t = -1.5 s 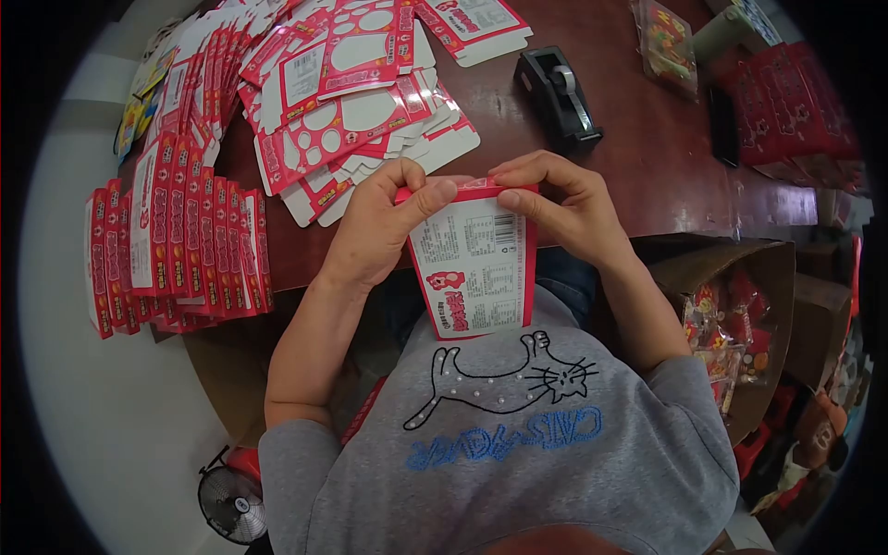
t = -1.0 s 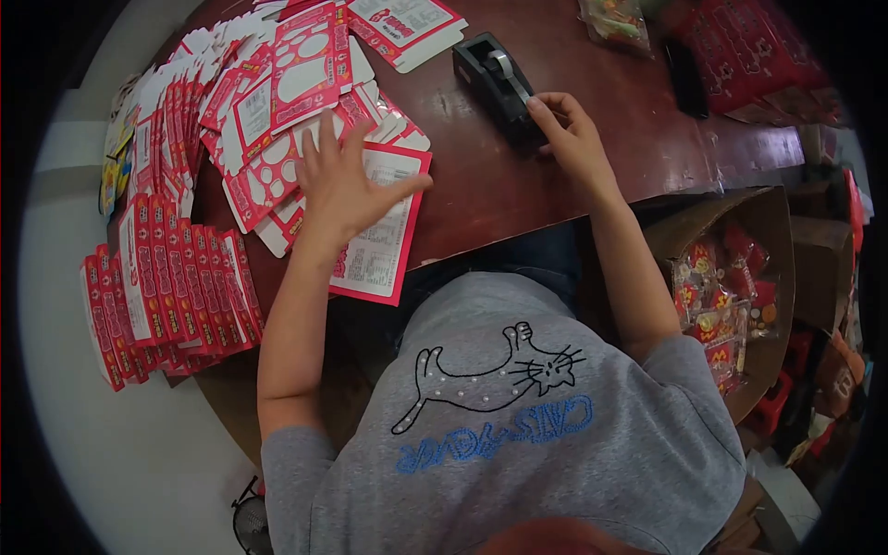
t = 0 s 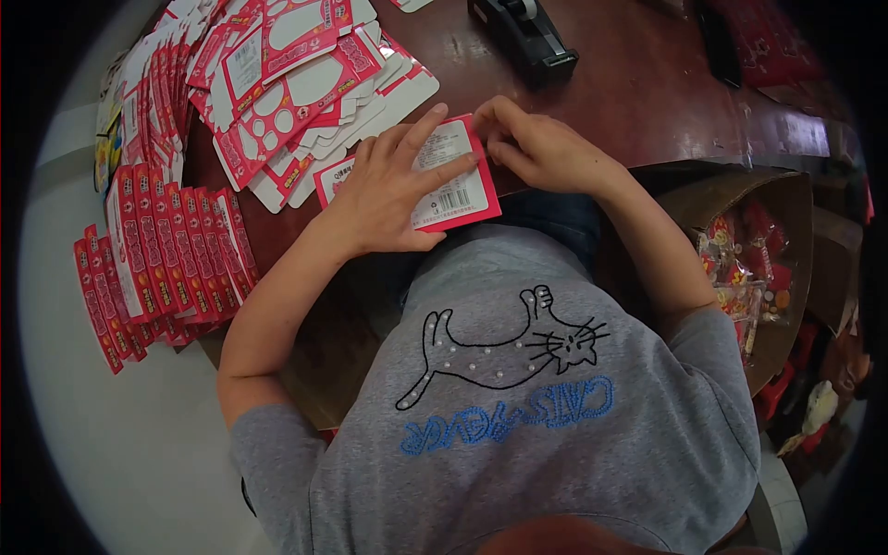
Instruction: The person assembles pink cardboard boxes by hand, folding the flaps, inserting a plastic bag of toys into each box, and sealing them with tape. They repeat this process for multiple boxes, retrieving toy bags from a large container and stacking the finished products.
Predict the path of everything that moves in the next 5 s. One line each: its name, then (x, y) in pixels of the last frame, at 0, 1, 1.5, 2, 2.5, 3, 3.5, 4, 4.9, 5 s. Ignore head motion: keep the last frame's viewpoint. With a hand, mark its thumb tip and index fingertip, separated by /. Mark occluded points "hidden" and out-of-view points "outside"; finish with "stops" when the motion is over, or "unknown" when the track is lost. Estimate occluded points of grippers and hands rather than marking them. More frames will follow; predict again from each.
pink cardboard box: (409, 183) (409, 168) (415, 166) (193, 152) (115, 244) stops
pink cardboard box: (284, 39) (284, 39) (284, 39) (278, 29) (271, 17) (354, 103) (440, 129) (437, 196) (423, 197) (419, 198)
left hand: (432, 227)/(472, 162) (428, 224)/(488, 168) (456, 221)/(492, 169) (273, 118)/(201, 57) (229, 130)/(173, 106) (325, 108)/(351, 74) (433, 178)/(429, 148) (380, 153)/(359, 106) (342, 134)/(359, 125) (326, 126)/(346, 112)
right hand: (493, 146)/(478, 119) (573, 80)/(577, 82) (508, 176)/(506, 148) (367, 37)/(397, 2) outside (425, 55)/(435, 24) (486, 123)/(495, 65) (479, 114)/(463, 86) (445, 113)/(433, 96) (434, 99)/(418, 78)

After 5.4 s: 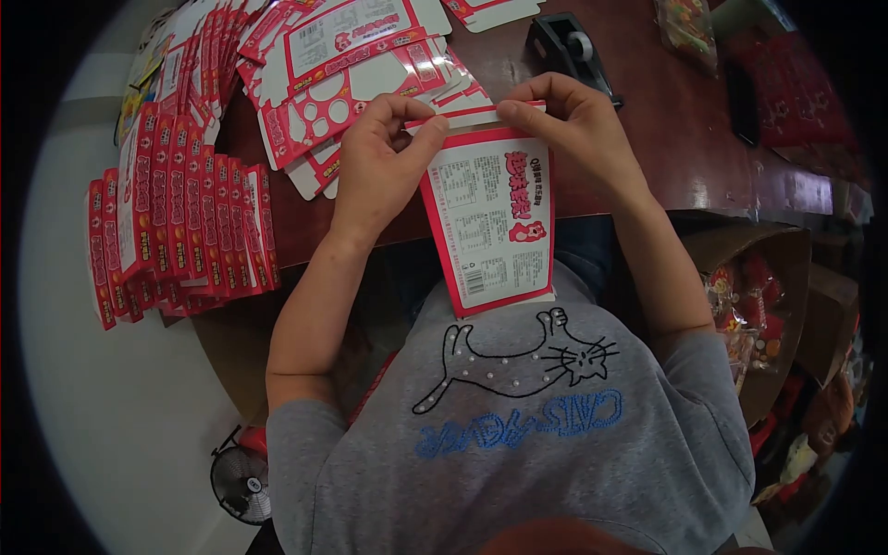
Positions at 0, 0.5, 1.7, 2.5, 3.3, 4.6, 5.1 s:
pink cardboard box: (490, 215) (565, 240) (472, 115) (469, 132) (418, 176) (396, 246) (435, 167)
clear bag of toy food: hidden hidden hidden (648, 10) (554, 44) (454, 144) hidden
clear bag of toy food: hidden hidden hidden (672, 62) (649, 46) stops
left hand: (444, 119)/(431, 116) (493, 141)/(494, 131) (428, 114)/(417, 92) (452, 197)/(496, 110) (454, 233)/(385, 123) (433, 278)/(377, 200) (477, 208)/(387, 125)
right hand: (507, 108)/(506, 106) (616, 195)/(608, 161) (710, 229)/(723, 233) outside (534, 132)/(492, 111) (486, 119)/(511, 66) (589, 79)/(621, 22)

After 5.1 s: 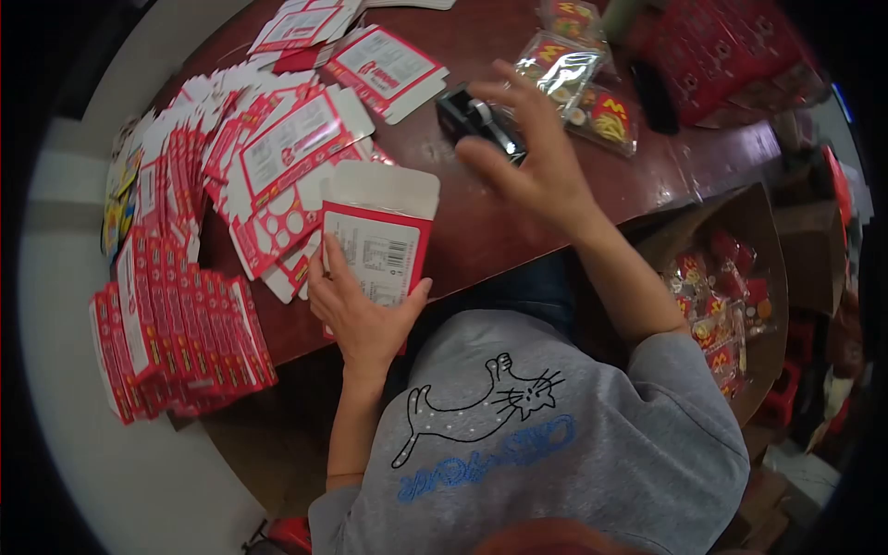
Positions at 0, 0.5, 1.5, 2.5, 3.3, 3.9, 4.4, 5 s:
pink cardboard box: (372, 261) (380, 241) (385, 243) (453, 277) (464, 279) (471, 288) (386, 273) (406, 287)
clear bag of toy food: (572, 19) (566, 15) (723, 149) stops
left hand: (419, 285)/(328, 235) (418, 258)/(363, 212) (406, 267)/(346, 204) (438, 275)/(392, 216) (428, 229)/(417, 220) (422, 244)/(421, 236) (427, 262)/(383, 197) (434, 326)/(457, 267)
right hand: (464, 155)/(480, 91) (557, 33)/(575, 45) (728, 152)/(732, 170) (475, 215)/(474, 180) (480, 195)/(477, 188) (496, 237)/(485, 220) (503, 145)/(502, 148) (520, 214)/(512, 204)

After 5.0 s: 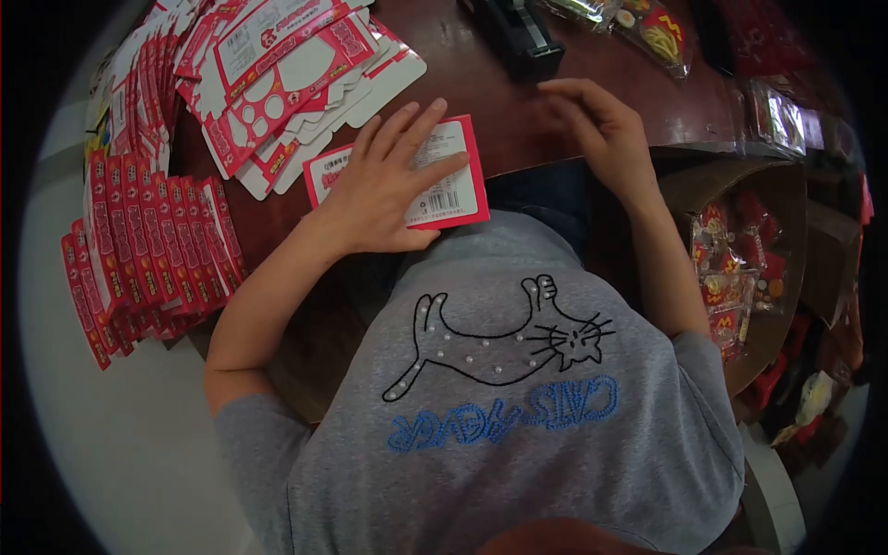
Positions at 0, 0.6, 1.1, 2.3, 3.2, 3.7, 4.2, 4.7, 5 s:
pink cardboard box: (398, 178) (396, 178) (352, 161) (169, 176) (88, 242) stops
pink cardboard box: (277, 28) (277, 28) (277, 28) hidden outside (390, 95) (461, 144) (445, 167) (449, 178)
left hand: (430, 227)/(465, 158) (420, 223)/(456, 162) (338, 236)/(397, 168) (253, 143)/(180, 65) (248, 57)/(225, 10) (329, 65)/(324, 59) (424, 184)/(439, 161) (350, 109)/(339, 82) (357, 95)/(356, 87)
right hand: (552, 105)/(544, 92) (491, 152)/(490, 126) (536, 38)/(531, 42) (383, 55)/(393, 19) outside (408, 97)/(409, 74) (472, 60)/(468, 20) (463, 77)/(450, 45) (444, 74)/(445, 67)

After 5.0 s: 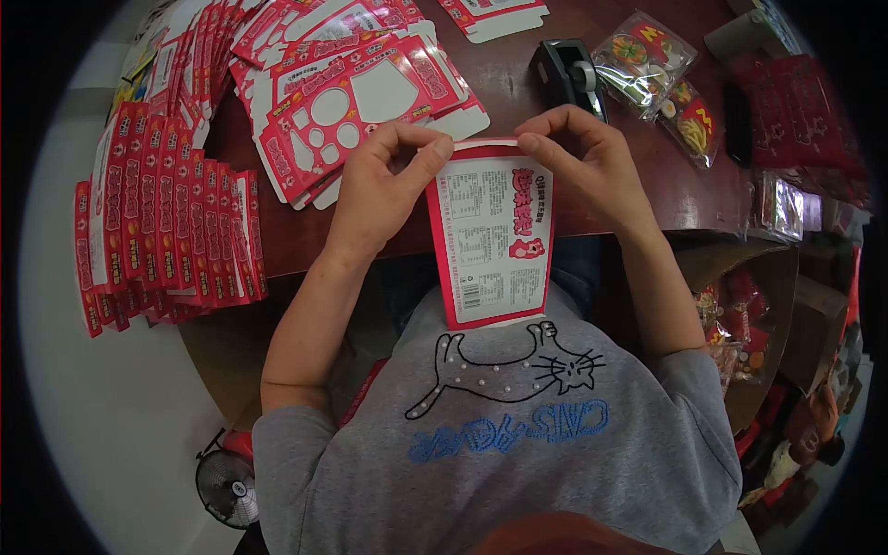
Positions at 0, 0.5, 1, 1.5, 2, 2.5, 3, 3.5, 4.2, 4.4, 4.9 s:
pink cardboard box: (491, 233) (498, 230) (418, 183) (447, 165) (369, 250) (360, 248) (365, 258) (481, 239) (495, 239) (496, 237) (506, 243)
clear bag of toy food: (642, 62) (642, 62) (649, 65) (751, 74) (512, 220) (479, 202) (459, 199) hidden hidden hidden hidden
left hand: (442, 143)/(439, 133) (452, 136)/(452, 130) (351, 174)/(321, 124) (437, 241)/(492, 139) (392, 299)/(384, 207) (385, 294)/(360, 209) (391, 303)/(367, 219) (460, 229)/(405, 150) (453, 173)/(449, 164) (471, 171)/(462, 160) (491, 187)/(469, 175)
right hand: (525, 146)/(522, 137) (540, 132)/(533, 131) (680, 107)/(676, 58) (812, 124)/(799, 96) (466, 183)/(447, 160) (440, 213)/(422, 181) (491, 194)/(512, 147) (551, 193)/(559, 129) (555, 175)/(547, 143) (531, 175)/(529, 154) (579, 207)/(556, 194)

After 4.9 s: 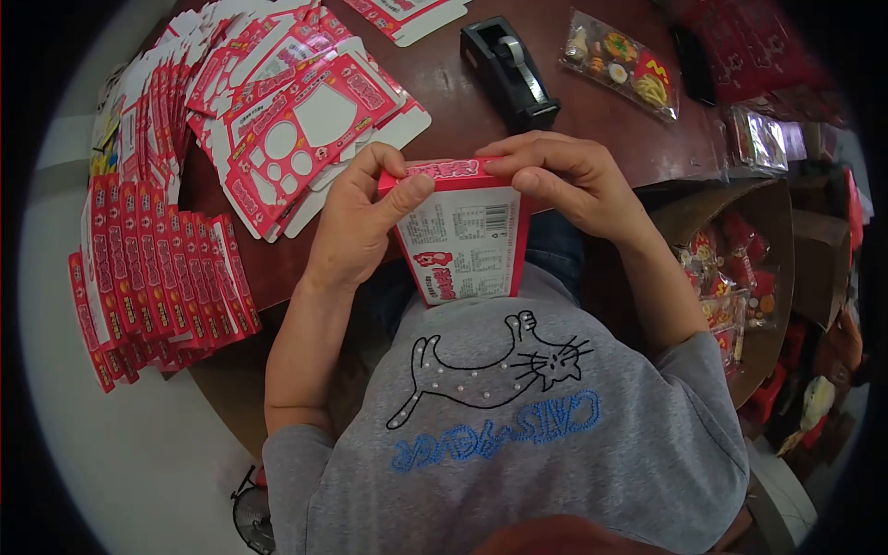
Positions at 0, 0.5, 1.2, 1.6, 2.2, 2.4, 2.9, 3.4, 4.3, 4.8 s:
pink cardboard box: (458, 233) (393, 218) (404, 217) (404, 216) (375, 204) (387, 205) (406, 195) (357, 193) (87, 282) (87, 282)
pink cardboard box: (305, 132) (305, 132) (305, 132) (305, 132) (305, 132) (305, 132) (305, 132) (305, 132) (345, 80) (338, 84)
left hand: (420, 182)/(400, 176) (452, 195)/(423, 133) (431, 262)/(466, 207) (428, 262)/(470, 206) (362, 271)/(381, 180) (388, 262)/(450, 227) (443, 249)/(474, 194) (432, 237)/(444, 170) (295, 137)/(295, 106) (196, 181)/(206, 103)
right hand: (513, 179)/(492, 173) (542, 90)/(533, 97) (550, 158)/(545, 146) (488, 199)/(483, 176) (546, 93)/(541, 100) (550, 123)/(550, 121) (504, 208)/(493, 183) (485, 147)/(493, 126) outside (483, 102)/(480, 74)

